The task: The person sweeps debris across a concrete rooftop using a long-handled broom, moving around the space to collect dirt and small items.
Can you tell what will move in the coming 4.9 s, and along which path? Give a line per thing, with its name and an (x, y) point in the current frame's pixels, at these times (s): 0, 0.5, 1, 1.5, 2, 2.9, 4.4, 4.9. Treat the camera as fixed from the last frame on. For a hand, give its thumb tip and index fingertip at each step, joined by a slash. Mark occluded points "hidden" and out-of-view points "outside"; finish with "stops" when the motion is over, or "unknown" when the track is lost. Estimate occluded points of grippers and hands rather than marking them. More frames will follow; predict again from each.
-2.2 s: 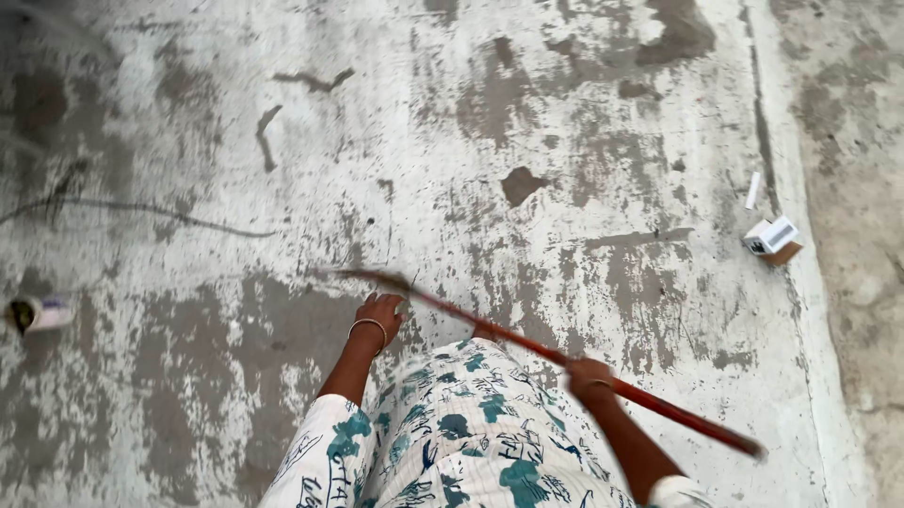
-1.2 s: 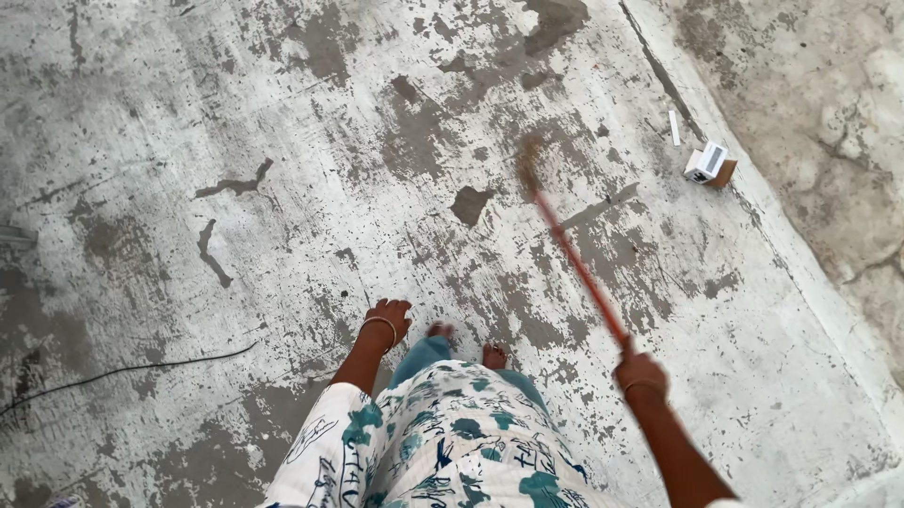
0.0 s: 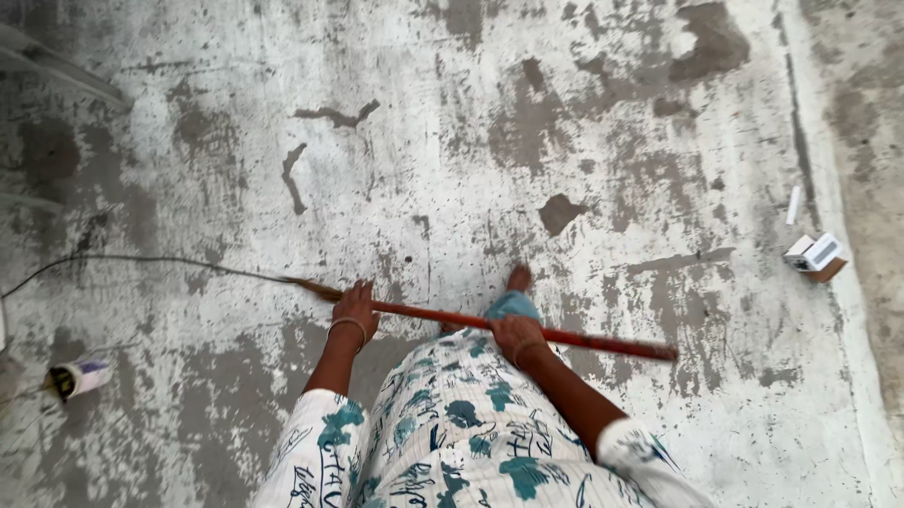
long red-handled broom: (477, 323) (640, 237) (652, 273) (591, 229) (677, 165) (662, 112) (592, 26) (562, 6)
left hand: (378, 313)/(368, 280) (393, 295)/(379, 265) (453, 212)/(446, 183) (435, 215)/(424, 192) (424, 181)/(421, 164) (369, 142)/(366, 130) (431, 26)/(427, 16) (412, 34)/(405, 28)
right hand: (510, 336)/(507, 330) (653, 284)/(660, 284) (679, 288)/(680, 299) (617, 246)/(617, 251) (685, 202)/(686, 206) (662, 141)/(672, 143) (607, 35)/(602, 35) (581, 19)/(573, 10)

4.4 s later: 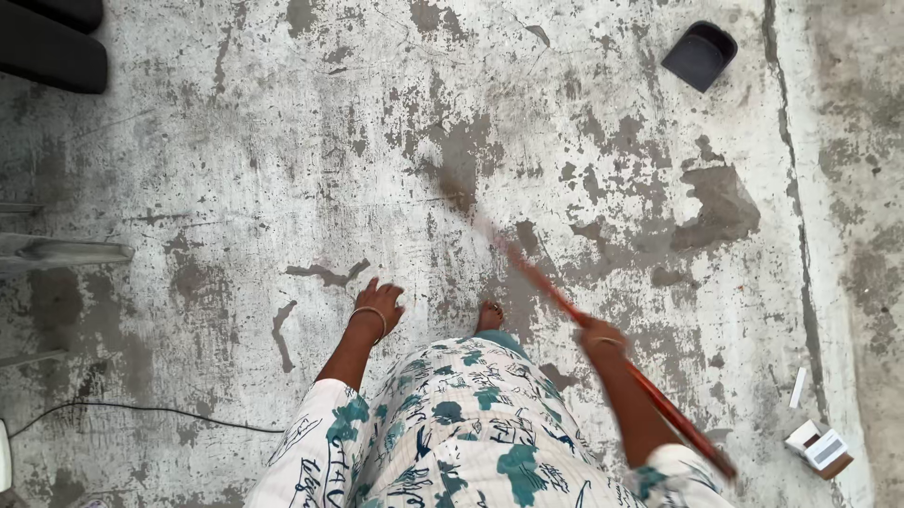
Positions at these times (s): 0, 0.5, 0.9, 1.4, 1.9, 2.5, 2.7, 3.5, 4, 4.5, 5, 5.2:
long red-handled broom: (569, 309) (538, 292) (591, 253) (477, 241) (577, 178) (459, 183) (554, 152) (563, 116) (599, 66) (580, 37) outside outside
left hand: (402, 309)/(400, 289) (385, 304)/(380, 288) (388, 247)/(387, 233) (366, 197)/(362, 173) (346, 190)/(342, 176) (363, 169)/(360, 153) (367, 158)/(363, 143) (409, 101)/(406, 89) (409, 84)/(405, 74) (404, 0)/outside outside outside
right hand: (583, 331)/(581, 316) (556, 317)/(549, 295) (604, 270)/(603, 261) (506, 262)/(495, 245) (580, 204)/(591, 210) (492, 195)/(490, 189) (567, 170)/(567, 165) (576, 119)/(567, 118) (616, 76)/(618, 107) (590, 33)/(595, 60) (541, 13)/(540, 13) outside

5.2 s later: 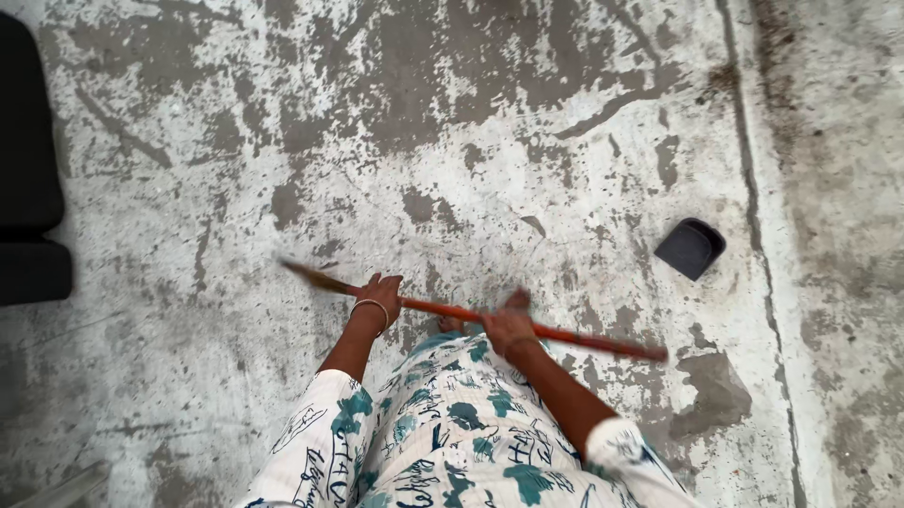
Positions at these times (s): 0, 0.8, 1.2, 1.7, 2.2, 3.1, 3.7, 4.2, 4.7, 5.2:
long red-handled broom: (469, 315) (559, 316) (668, 310) (592, 293) (664, 237) (665, 160) (703, 124) (699, 90) (786, 104) (808, 132)
left hand: (397, 300)/(396, 279) (400, 293)/(397, 270) (435, 274)/(434, 254) (485, 224)/(484, 205) (452, 234)/(446, 221) (476, 119)/(471, 102) (494, 94)/(486, 76) (611, 49)/(607, 36) (572, 74)/(564, 73) (627, 40)/(624, 41)
right hand: (503, 325)/(494, 312) (576, 337)/(571, 314) (689, 354)/(693, 357) (624, 319)/(620, 316) (685, 286)/(687, 272) (676, 204)/(685, 187) (708, 136)/(707, 141) (716, 113)/(709, 104) (781, 134)/(786, 132) (814, 158)/(812, 161)

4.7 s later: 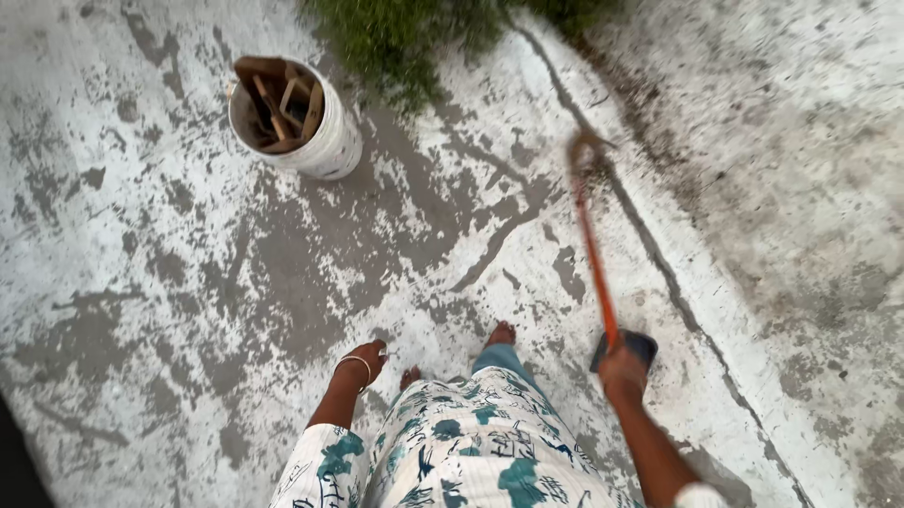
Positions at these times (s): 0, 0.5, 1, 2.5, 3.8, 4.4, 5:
long red-handled broom: (605, 303) (637, 327) (621, 366) (674, 409) (586, 469) outside outside
black plastic dustpan: (630, 350) (630, 350) (630, 350) (630, 350) (630, 350) (630, 350) (802, 404)
left hand: (384, 355)/(383, 344) (419, 313)/(423, 303) (407, 303)/(408, 293) (417, 290)/(419, 282) (420, 290)/(424, 281) (441, 363)/(445, 350) (436, 380)/(437, 368)
right hand: (606, 347)/(616, 331) (646, 364)/(652, 355) (633, 388)/(638, 378) (669, 447)/(677, 429) (594, 500)/(596, 502) outside outside

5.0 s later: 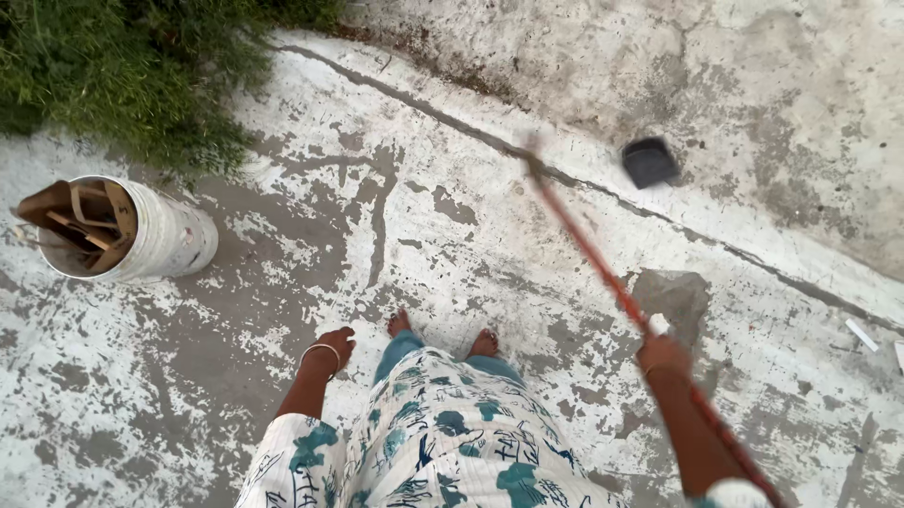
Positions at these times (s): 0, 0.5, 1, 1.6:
long red-handled broom: (636, 313) (623, 290) (608, 389) (616, 399)
black plastic dustpan: (650, 162) (682, 138) stops
left hand: (356, 339)/(355, 331) (382, 335)/(382, 327) (382, 331)/(383, 323) (397, 320)/(394, 301)
right hand: (648, 338)/(650, 329) (626, 316)/(634, 315) (645, 419)/(632, 399) (661, 431)/(634, 401)

